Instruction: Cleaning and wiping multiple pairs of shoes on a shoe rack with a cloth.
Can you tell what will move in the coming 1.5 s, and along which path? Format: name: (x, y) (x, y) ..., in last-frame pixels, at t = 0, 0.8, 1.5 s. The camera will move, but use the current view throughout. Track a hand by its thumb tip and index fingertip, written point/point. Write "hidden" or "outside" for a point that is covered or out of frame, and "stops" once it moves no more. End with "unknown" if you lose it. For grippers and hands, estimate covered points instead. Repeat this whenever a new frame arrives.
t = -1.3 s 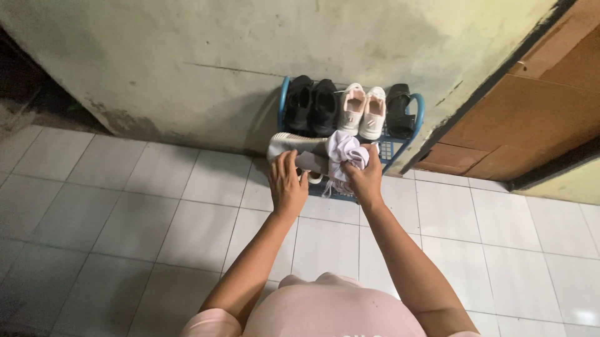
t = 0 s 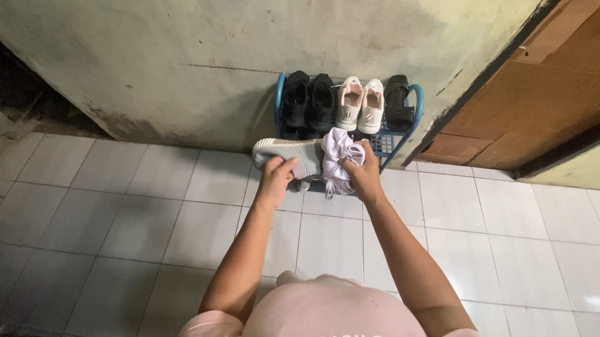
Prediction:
light grey knit sneaker: (302, 157) (290, 169) (302, 209)
white cloth: (340, 155) (333, 147) (301, 168)
left hand: (293, 162)/(297, 160) (269, 168)/(283, 164) (299, 174)/(303, 163)
right hand: (341, 161)/(349, 151) (336, 170)/(331, 149) (305, 190)/(299, 166)

